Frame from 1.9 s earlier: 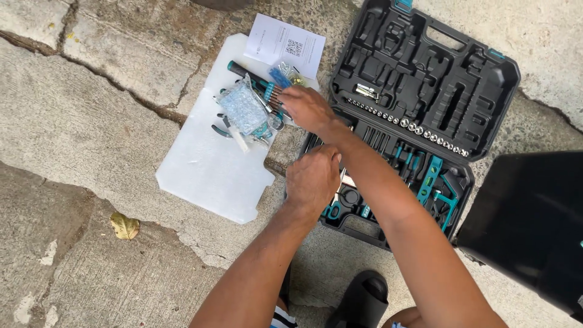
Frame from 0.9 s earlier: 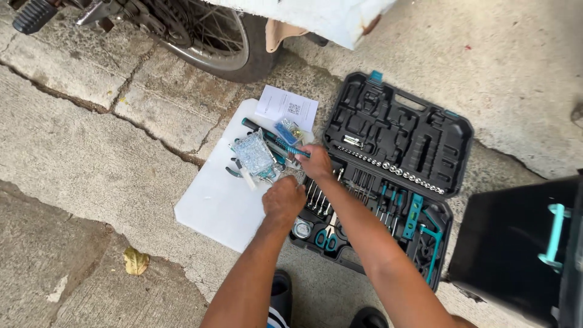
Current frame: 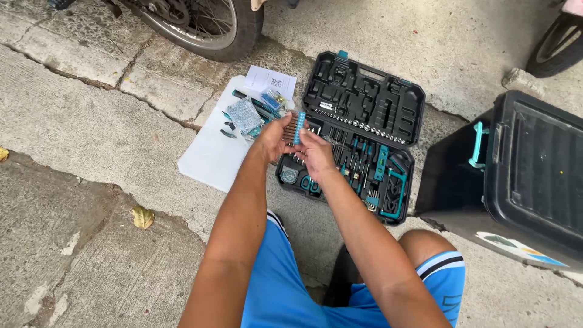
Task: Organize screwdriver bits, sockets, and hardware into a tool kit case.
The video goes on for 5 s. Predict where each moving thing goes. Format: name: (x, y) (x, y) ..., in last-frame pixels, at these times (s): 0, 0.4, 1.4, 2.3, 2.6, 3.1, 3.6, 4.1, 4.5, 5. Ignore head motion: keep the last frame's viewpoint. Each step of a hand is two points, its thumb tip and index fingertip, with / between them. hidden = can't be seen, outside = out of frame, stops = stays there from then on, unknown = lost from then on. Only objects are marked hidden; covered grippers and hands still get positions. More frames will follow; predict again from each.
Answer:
teal holder of long copper-colored bits: (294, 128) (312, 121) (261, 103) (227, 100) (227, 100) (232, 96) (243, 97) (244, 102) (259, 101) (269, 107)
bubble-wrapped teal packet: (244, 115) (244, 115) (244, 115) (244, 115) (242, 107) (241, 109) (241, 108) (275, 112) (283, 109) (291, 110)
left hand: (287, 111)/(301, 120) (303, 122)/(307, 123) (271, 105)/(273, 106) (236, 100)/(240, 103) (236, 100)/(242, 103) (240, 96)/(245, 98) (253, 97)/(257, 98) (251, 101)/(248, 102) (262, 99)/(268, 98) (273, 105)/(275, 102)
right hand: (304, 129)/(299, 130) (308, 131)/(306, 130) (302, 118)/(303, 115) (250, 113)/(261, 110) (248, 119)/(258, 112) (244, 125)/(263, 115) (247, 121)/(254, 118) (289, 114)/(285, 111) (307, 108)/(298, 103) (311, 109)/(310, 116)

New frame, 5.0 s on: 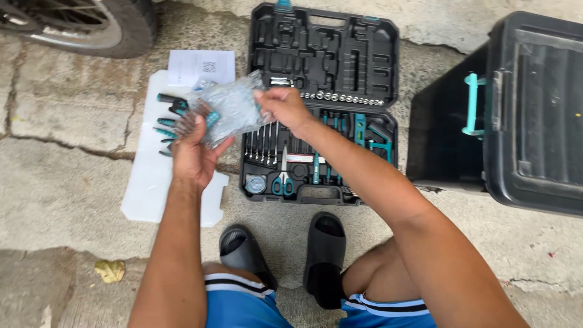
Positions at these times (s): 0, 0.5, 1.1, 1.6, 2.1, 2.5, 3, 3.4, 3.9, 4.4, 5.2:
teal holder of long copper-colored bits: (196, 121) (198, 116) (212, 117) (221, 115) (223, 117) (230, 119) (233, 120) (236, 121) (244, 129) (282, 154) (271, 150)
bubble-wrapped teal packet: (231, 108) (244, 90) (394, 52) (396, 69) (400, 56) (395, 54) (391, 46) (389, 43) (390, 42) (381, 43) (378, 46)
left hand: (199, 118)/(203, 108) (202, 114)/(208, 108) (217, 115)/(223, 114) (226, 115)/(233, 117) (226, 117)/(235, 117) (233, 117)/(244, 119) (236, 118)/(246, 117) (238, 119)/(249, 120) (245, 126)/(256, 129) (286, 150)/(293, 156) (276, 145)/(283, 154)
right hand: (256, 100)/(258, 108) (262, 95)/(263, 76) (403, 51)/(415, 35) (398, 82)/(429, 77) (401, 69)/(432, 69) (394, 69)/(406, 77) (393, 56)/(405, 58) (378, 60)/(396, 48) (379, 62)/(392, 54) (370, 62)/(386, 52) (366, 63)/(383, 52)

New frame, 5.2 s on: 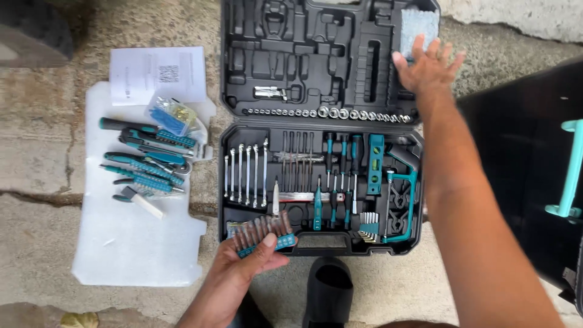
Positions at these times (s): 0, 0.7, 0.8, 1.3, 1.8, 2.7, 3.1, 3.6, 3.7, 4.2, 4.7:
teal holder of long copper-colored bits: (264, 235) (200, 210) (202, 215) (188, 216) (93, 214) (85, 211) (78, 216) (105, 234) (135, 249) (208, 298) (196, 295)
bubble-wrapped teal packet: (419, 32) (432, 26) stops
teal strip of short bits: hidden hidden hidden hidden hidden hidden hidden (158, 201) (198, 216) outside outside
left hand: (270, 235)/(281, 232) (212, 221)/(219, 205) (207, 222)/(216, 209) (188, 238)/(192, 219) (104, 220)/(105, 210) (88, 217)/(94, 207) (83, 221)/(89, 210) (114, 248)/(116, 223) (142, 261)/(143, 235) (215, 311)/(219, 283) (207, 306)/(213, 280)
right hand: (396, 53)/(422, 34) (245, 181)/(237, 177) (234, 211)/(224, 198) (216, 214)/(210, 202) (195, 140)/(192, 134) (159, 169)/(163, 155) (160, 161)/(161, 154) (196, 228)/(192, 205) (237, 244)/(225, 217) outside outside

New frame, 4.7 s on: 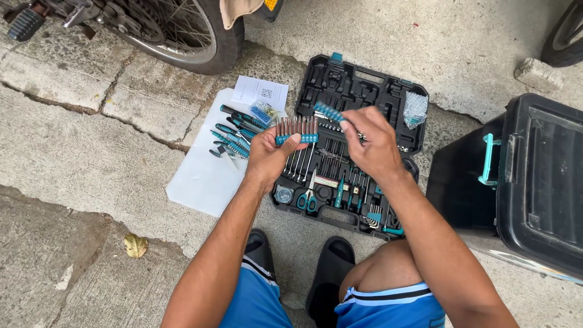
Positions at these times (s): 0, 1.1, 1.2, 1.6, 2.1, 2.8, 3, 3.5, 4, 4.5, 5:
teal holder of long copper-colored bits: (296, 130) (296, 123) (296, 123) (297, 122) (298, 122) (298, 126) (299, 125) (303, 127) (311, 131) (329, 132) (384, 124)
teal strip of short bits: (330, 113) (341, 107) (339, 107) (331, 114) (341, 106) (337, 114) (336, 119) (341, 125) (349, 126) (332, 127) (391, 131)
left hand: (300, 134)/(304, 128) (300, 132)/(299, 121) (300, 132)/(300, 122) (300, 130)/(300, 118) (302, 132)/(303, 120) (303, 134)/(303, 126) (303, 134)/(303, 126) (306, 135)/(307, 125) (314, 138)/(316, 127) (332, 142)/(334, 129) (383, 141)/(390, 129)
right hand: (341, 126)/(339, 117) (345, 121)/(344, 114) (344, 122)/(341, 114) (338, 127)/(340, 105) (346, 118)/(345, 99) (343, 123)/(336, 109) (341, 124)/(335, 115) (340, 130)/(343, 105) (355, 125)/(357, 115) (334, 133)/(342, 111) (405, 130)/(400, 121)

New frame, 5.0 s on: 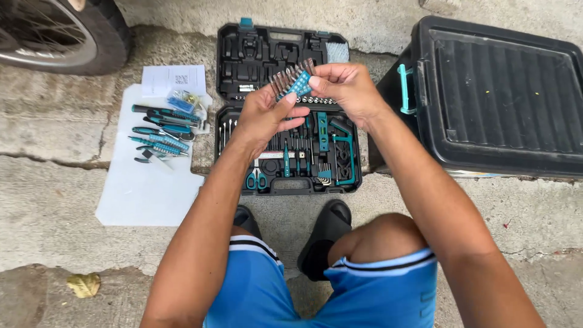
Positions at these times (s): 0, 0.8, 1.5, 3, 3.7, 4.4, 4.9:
teal holder of long copper-colored bits: (290, 79) (319, 106) (314, 109) (315, 101) stops
teal strip of short bits: (302, 85) (269, 127) (282, 132) (246, 110) (178, 161) (171, 180) (169, 176)
teal strip of short bits: (185, 117) (185, 117) (185, 117) (182, 125) (168, 152) (169, 171) (168, 168)
left hand: (295, 97)/(301, 83) (264, 130)/(264, 127) (279, 133)/(278, 133) (242, 119)/(243, 113) (178, 166)/(180, 160) (178, 177)/(174, 175) (177, 175)/(173, 173)
right hand: (314, 80)/(308, 71) (325, 105)/(327, 105) (313, 114)/(323, 109) (196, 133)/(195, 129) (187, 169)/(185, 160) (168, 156)/(179, 146) (172, 161)/(180, 155)

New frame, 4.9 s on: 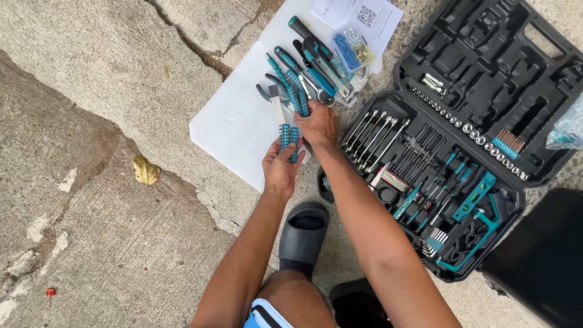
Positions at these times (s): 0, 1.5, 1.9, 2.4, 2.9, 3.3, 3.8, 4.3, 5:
teal strip of short bits: (284, 138) (329, 182) (291, 177) (287, 158) (287, 151) (283, 154) (503, 128) outside outside
teal strip of short bits: (294, 142) (377, 317) (309, 263) (292, 183) (310, 164) (317, 192) outside outside outside
teal strip of short bits: (300, 97) (366, 187) (311, 182) (305, 166) (302, 163) (298, 166) (508, 156) (569, 240) outside
teal strip of short bits: (291, 97) (291, 97) (291, 97) (291, 97) (290, 86) (311, 91) outside outside outside
left hand: (294, 144)/(290, 134) (351, 202)/(348, 169) (311, 185)/(306, 168) (305, 165)/(301, 151) (303, 161)/(297, 148) (298, 163)/(293, 151) (516, 162)/(505, 126) outside (580, 235)/outside
right hand: (294, 114)/(305, 111) (358, 196)/(360, 181) (323, 188)/(322, 162) (299, 94)/(299, 83) (289, 97)/(300, 87) (308, 91)/(310, 94) outside outside outside

